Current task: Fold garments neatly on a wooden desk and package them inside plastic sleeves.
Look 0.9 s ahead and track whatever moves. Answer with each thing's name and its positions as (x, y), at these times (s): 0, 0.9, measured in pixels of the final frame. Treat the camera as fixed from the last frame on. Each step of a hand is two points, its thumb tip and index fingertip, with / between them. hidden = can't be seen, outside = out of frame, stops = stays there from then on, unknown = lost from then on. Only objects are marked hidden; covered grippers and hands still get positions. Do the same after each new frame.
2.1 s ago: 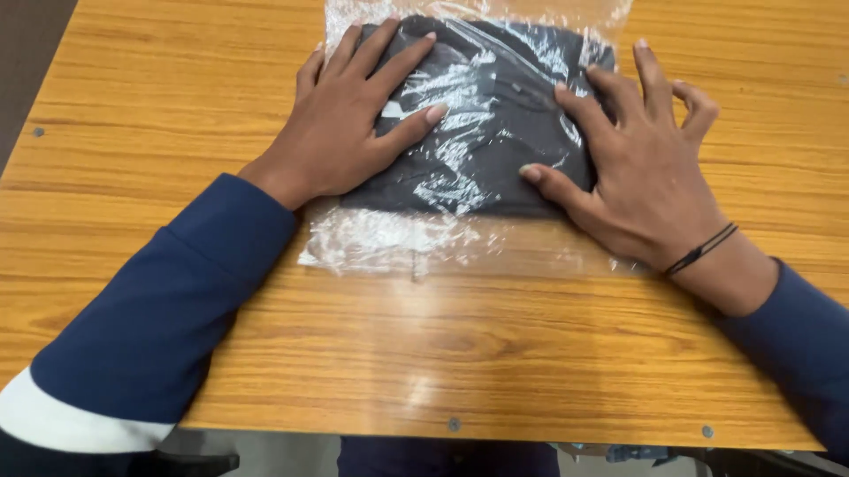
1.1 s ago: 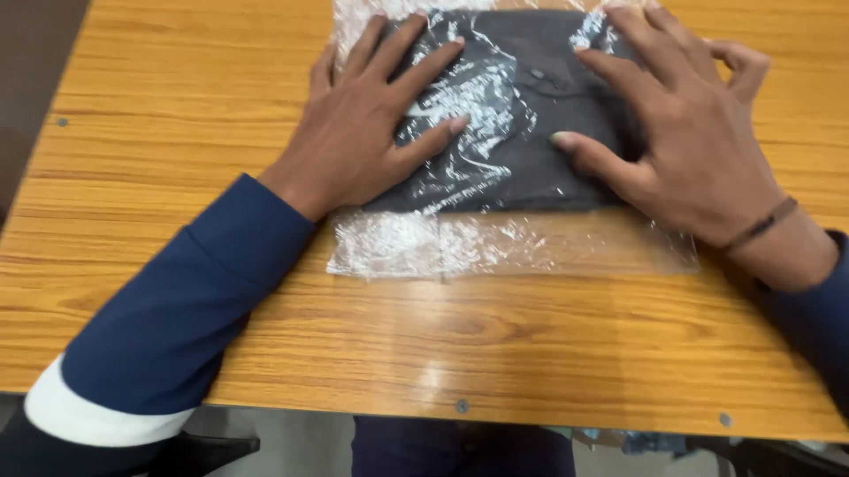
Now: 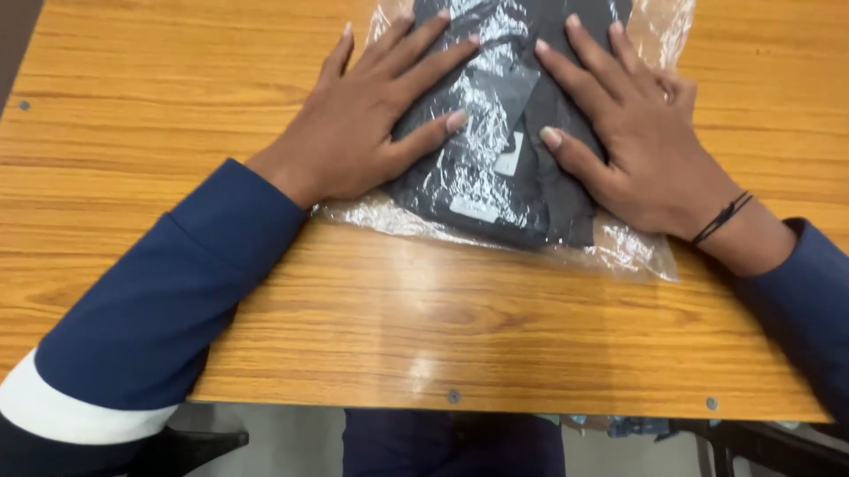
dark garment in clear plastic sleeve: (507, 113) (503, 132)
left hand: (460, 132)/(473, 49) (438, 111)/(445, 29)

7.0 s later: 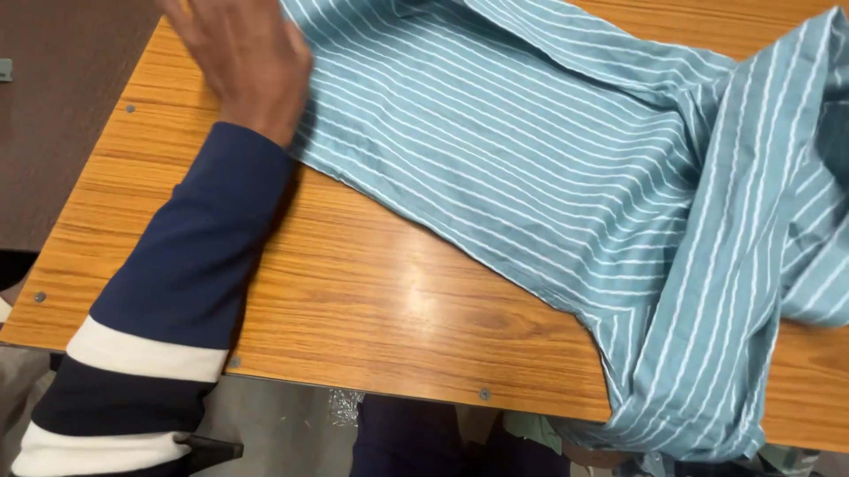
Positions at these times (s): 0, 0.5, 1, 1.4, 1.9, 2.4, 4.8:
teal shirt with white stripes: (557, 166) (531, 172) (503, 85) (512, 90) (534, 157) (530, 159) (504, 145)
left hand: (273, 17)/outside (412, 92)/(403, 45) (452, 97)/(424, 34) (484, 163)/(509, 100) (423, 96)/(400, 47) (364, 60)/(347, 15) unknown

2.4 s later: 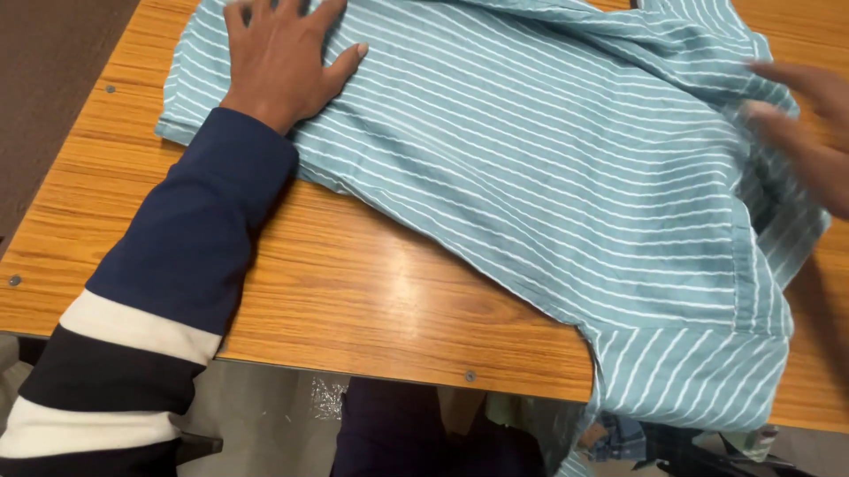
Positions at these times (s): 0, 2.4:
teal shirt with white stripes: (524, 152) (498, 137)

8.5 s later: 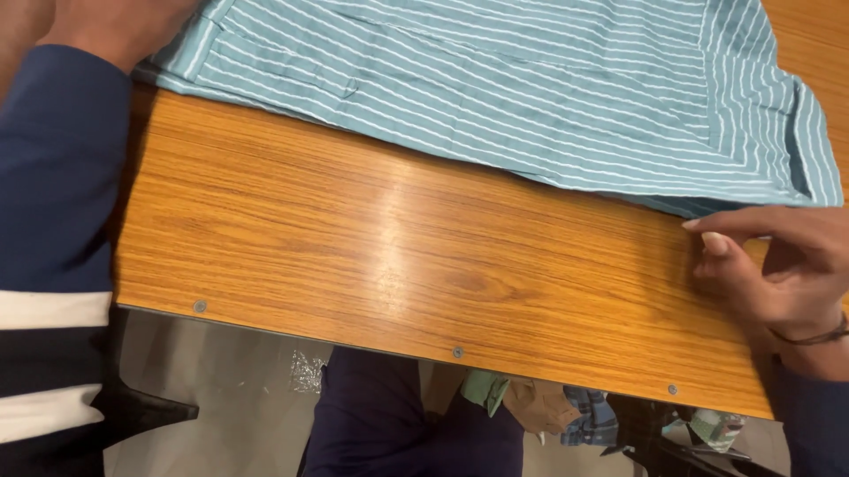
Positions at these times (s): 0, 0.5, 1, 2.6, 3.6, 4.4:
teal shirt with white stripes: hidden (482, 78) (486, 77) (470, 75) (462, 75) (461, 74)
right hand: (704, 233)/(699, 238) (676, 191)/(676, 144) (651, 155)/(658, 100) outside (678, 173)/(688, 136) (678, 172)/(688, 135)

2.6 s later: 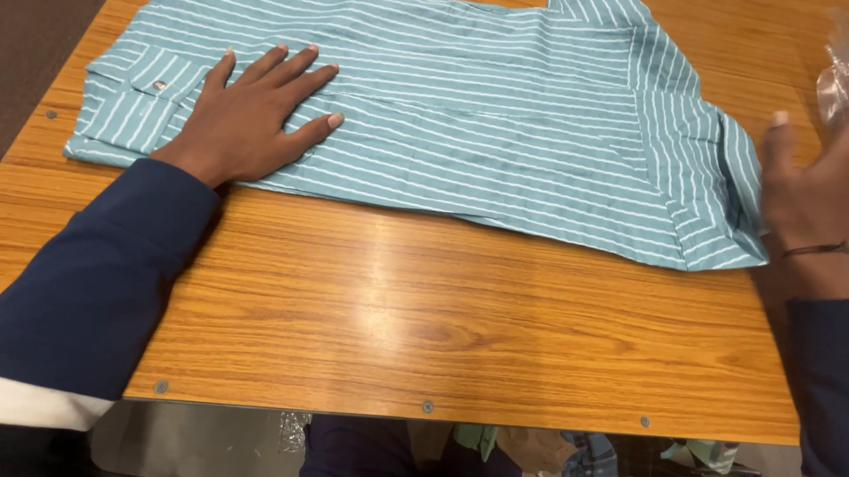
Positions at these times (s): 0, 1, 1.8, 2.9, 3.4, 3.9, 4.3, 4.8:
teal shirt with white stripes: (431, 119) (423, 120) (422, 120) (422, 126) (427, 127) (428, 126) (428, 133) (434, 137)
left hand: (332, 125)/(331, 69) (330, 131)/(329, 77) (329, 131)/(329, 78) (329, 137)/(330, 84) (330, 139)/(331, 86) (330, 139)/(331, 87) (331, 140)/(332, 87) (328, 149)/(328, 92)
right hand: (770, 129)/(811, 86) (628, 195)/(633, 161) (627, 195)/(634, 160) (627, 202)/(631, 165) (629, 204)/(633, 166) (630, 205)/(635, 166) (630, 208)/(633, 170) (640, 222)/(644, 159)

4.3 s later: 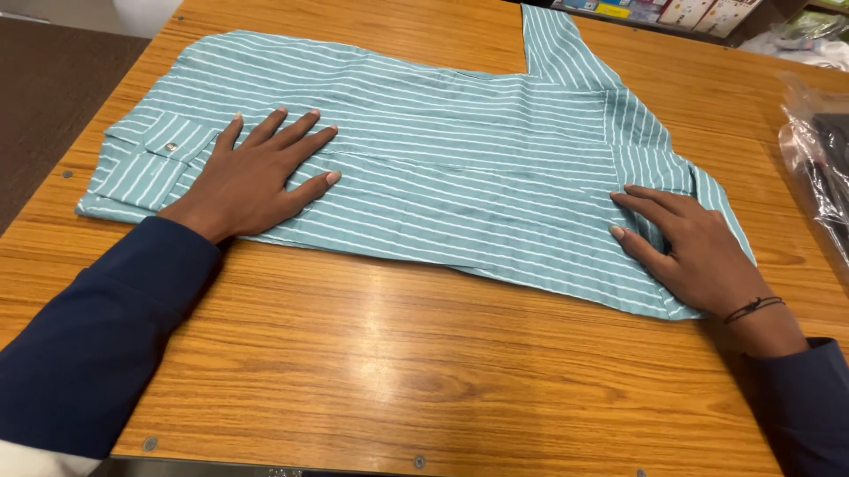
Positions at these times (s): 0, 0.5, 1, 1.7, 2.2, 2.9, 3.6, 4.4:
teal shirt with white stripes: (422, 170) (428, 173) (437, 221) (442, 209) (441, 210) (426, 243) (425, 265) (419, 256)
left hand: (330, 180)/(331, 130) (328, 189)/(328, 135) (276, 102)/(287, 65) (230, 47)/(230, 47) (212, 39)/(229, 47) (162, 158)/(161, 156) (437, 233)/(450, 194) (394, 225)/(405, 171)
right hand: (616, 237)/(617, 200) (627, 249)/(627, 189) (650, 179)/(650, 125) (677, 98)/(672, 106) (637, 90)/(652, 78) (725, 226)/(749, 192) (569, 216)/(594, 165) (541, 221)/(546, 179)

